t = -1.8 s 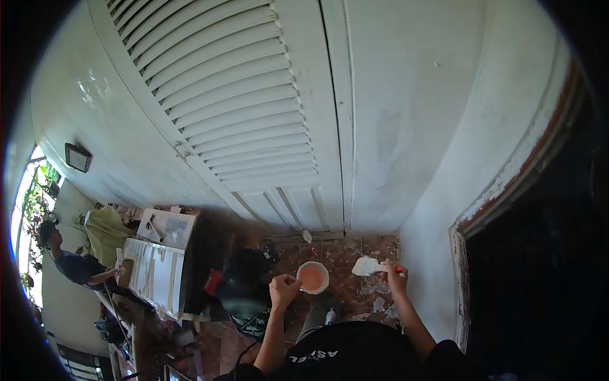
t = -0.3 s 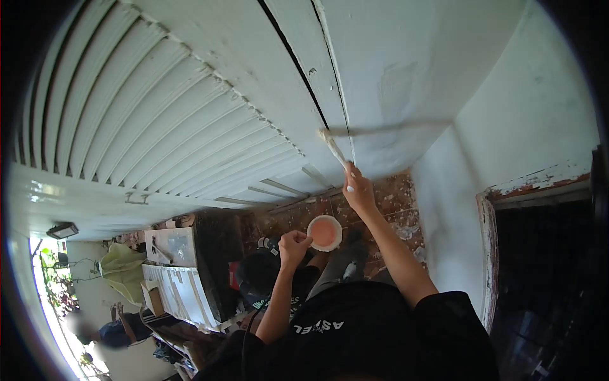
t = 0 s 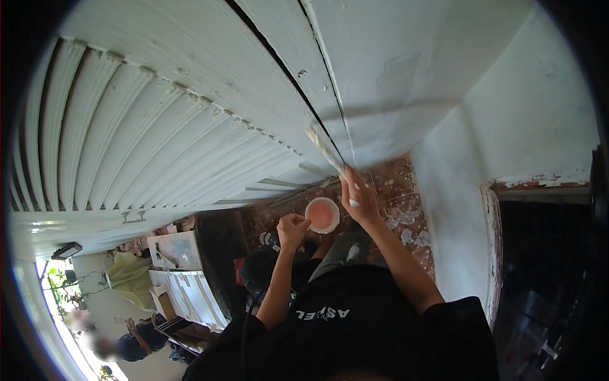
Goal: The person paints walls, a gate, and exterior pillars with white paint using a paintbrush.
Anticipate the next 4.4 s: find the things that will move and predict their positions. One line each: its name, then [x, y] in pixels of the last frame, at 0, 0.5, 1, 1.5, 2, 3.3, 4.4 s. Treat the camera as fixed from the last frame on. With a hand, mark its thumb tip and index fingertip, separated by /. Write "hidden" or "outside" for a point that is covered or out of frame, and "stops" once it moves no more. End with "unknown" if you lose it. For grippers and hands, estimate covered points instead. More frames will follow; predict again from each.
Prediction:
small pink paint cup with white rim: [322, 215] [331, 190] [345, 190] [347, 190] [330, 182] [308, 200] [310, 209]
white paint-covered paintbrush: [330, 156] [364, 186] [355, 195] [378, 194] [373, 198] [334, 123] [329, 131]
left hand: [307, 220]/[304, 220] [316, 194]/[312, 195] [331, 193]/[326, 195] [331, 194]/[328, 195] [315, 191]/[312, 191] [291, 209]/[290, 209] [293, 217]/[292, 217]
right hand: [347, 181]/[348, 167] [379, 197]/[382, 200] [364, 201]/[368, 201] [390, 205]/[392, 208] [386, 208]/[387, 211] [339, 154]/[342, 147] [343, 159]/[348, 150]

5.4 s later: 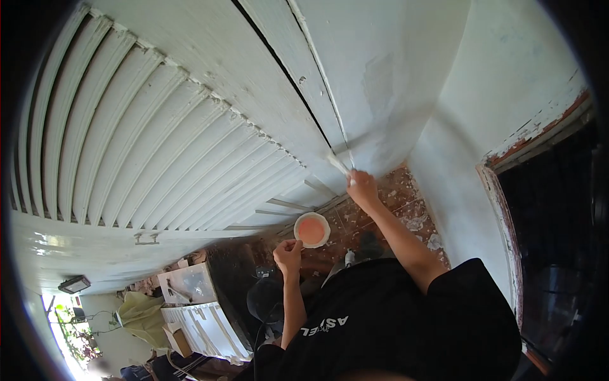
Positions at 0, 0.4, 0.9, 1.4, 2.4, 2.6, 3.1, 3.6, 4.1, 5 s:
small pink paint cup with white rim: [311, 230] [316, 229] [323, 239] [393, 248] [393, 360] outside outside outside outside outside
white paint-covered paintbrush: [342, 167] [294, 84] [379, 195] [457, 238] [420, 333] [389, 376] outside outside outside outside
left hand: [298, 241]/[297, 241] [302, 242]/[301, 242] [309, 250]/[308, 251] [379, 260]/[374, 259] [387, 369]/[382, 368] outside outside outside outside outside
right hand: [349, 175]/[352, 175] [322, 119]/[324, 108] [385, 202]/[387, 199] [465, 247]/[466, 257] [433, 331]/[436, 335] [402, 371]/[408, 372] outside outside outside outside

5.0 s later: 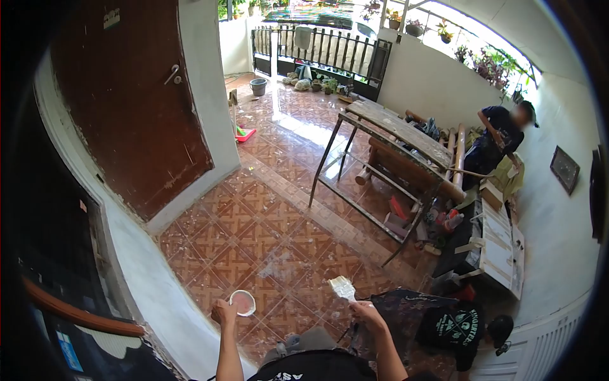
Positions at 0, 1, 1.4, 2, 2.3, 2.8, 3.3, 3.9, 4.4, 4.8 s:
small pink paint cup with white rim: [242, 303] [243, 176] [251, 140] [277, 106] [288, 101] [315, 85] [337, 82] [351, 76] [362, 67] [371, 65]
white paint-covered paintbrush: [347, 292] [298, 148] [300, 113] [313, 96] [315, 89] [327, 76] [340, 78] [353, 73] [366, 66] [376, 64]
left hand: [233, 303]/[225, 305] [234, 180]/[234, 182] [242, 142]/[241, 144] [270, 106]/[269, 108] [281, 100]/[280, 102] [311, 84]/[309, 86] [334, 80]/[332, 81] [348, 74]/[347, 75] [359, 67]/[358, 68] [368, 64]/[367, 65]
right hand: [350, 302]/[350, 310] [303, 153]/[301, 159] [302, 118]/[299, 122] [315, 99]/[311, 102] [319, 90]/[315, 93] [330, 77]/[328, 79] [342, 77]/[343, 80] [354, 72]/[356, 74] [369, 66]/[369, 68] [378, 65]/[377, 65]

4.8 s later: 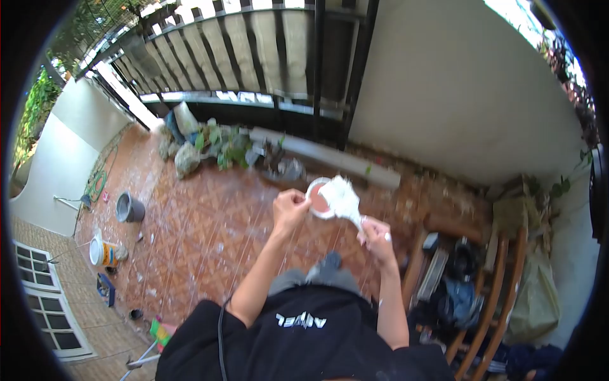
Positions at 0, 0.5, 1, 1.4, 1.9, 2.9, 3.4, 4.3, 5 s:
small pink paint cup with white rim: [321, 198] [319, 132] [276, 107] [257, 115] [274, 99] [282, 91] [278, 92] [278, 95] [271, 90]
white paint-covered paintbrush: [347, 207] [354, 89] [345, 9] [338, 5] outside outside outside outside [336, 3]
left hand: [308, 200]/[304, 201] [306, 135]/[304, 138] [265, 112]/[264, 115] [247, 120]/[246, 124] [265, 102]/[263, 105] [273, 94]/[272, 95] [269, 95]/[269, 96] [267, 98]/[267, 99] [262, 93]/[261, 95]
right hand: [363, 221]/[355, 224] [367, 102]/[358, 105] [349, 13]/[350, 17] [339, 6]/[340, 5] stops

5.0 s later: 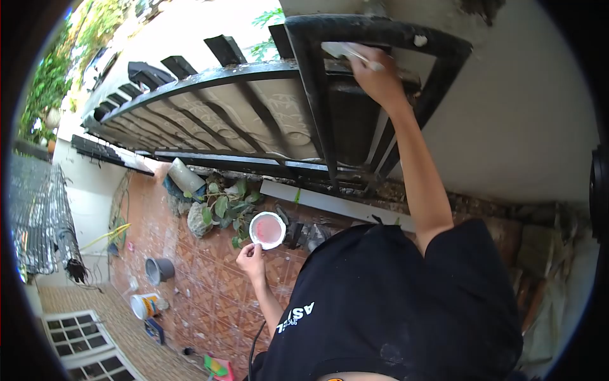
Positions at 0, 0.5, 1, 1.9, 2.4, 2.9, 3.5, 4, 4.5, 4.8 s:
small pink paint cup with white rim: [267, 230] [253, 238] [257, 243] [266, 284] [263, 270] [271, 231] [271, 215] stops
white paint-covered paintbrush: [348, 52] [335, 49] [338, 46] [370, 71] outside outside [274, 3] [286, 3] [306, 28] [303, 6]
left hand: [258, 244]/[257, 244] [242, 250]/[243, 251] [246, 255]/[245, 254] [258, 294]/[256, 295] [255, 281]/[253, 282] [261, 243]/[259, 244] [261, 227]/[259, 228] [262, 227]/[260, 228] [264, 231]/[262, 233] [265, 230]/[264, 231]
right hand: [358, 52]/[354, 46] [343, 50]/[340, 44] [346, 49]/[345, 44] [389, 83]/[389, 68] [547, 58]/[529, 23] outside outside outside [311, 11]/[308, 9] outside

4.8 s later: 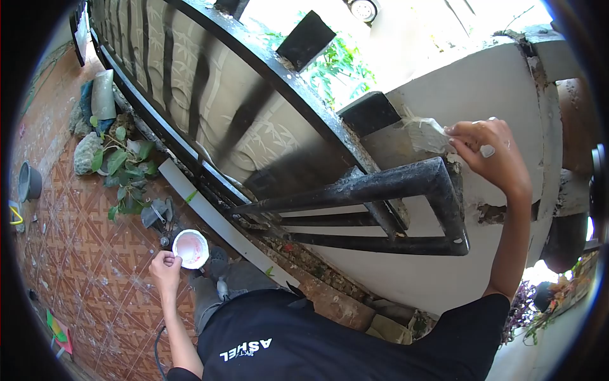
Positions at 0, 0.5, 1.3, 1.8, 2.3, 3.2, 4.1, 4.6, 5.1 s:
small pink paint cup with white rim: [190, 249] [190, 249] [191, 296] [215, 314] [284, 339] [322, 357] [324, 365] [326, 333] [338, 292]
white paint-covered paintbrush: [436, 136] [490, 137] [467, 334] [450, 345] [431, 350] [360, 377] [330, 371] [357, 342] [375, 307]
left hand: [176, 257]/[173, 257] [173, 257]/[169, 254] [173, 295]/[169, 292] [200, 314]/[194, 310] [270, 342]/[266, 338] [312, 359]/[309, 356] [320, 366]/[315, 362] [318, 335]/[312, 332] [326, 293]/[322, 289]
right hand: [455, 143]/[453, 136] [508, 192]/[509, 167] [458, 351]/[469, 344] [442, 357]/[451, 351] [426, 361]/[433, 356] outside [335, 374]/[334, 371] [365, 351]/[361, 347] [381, 320]/[374, 317]

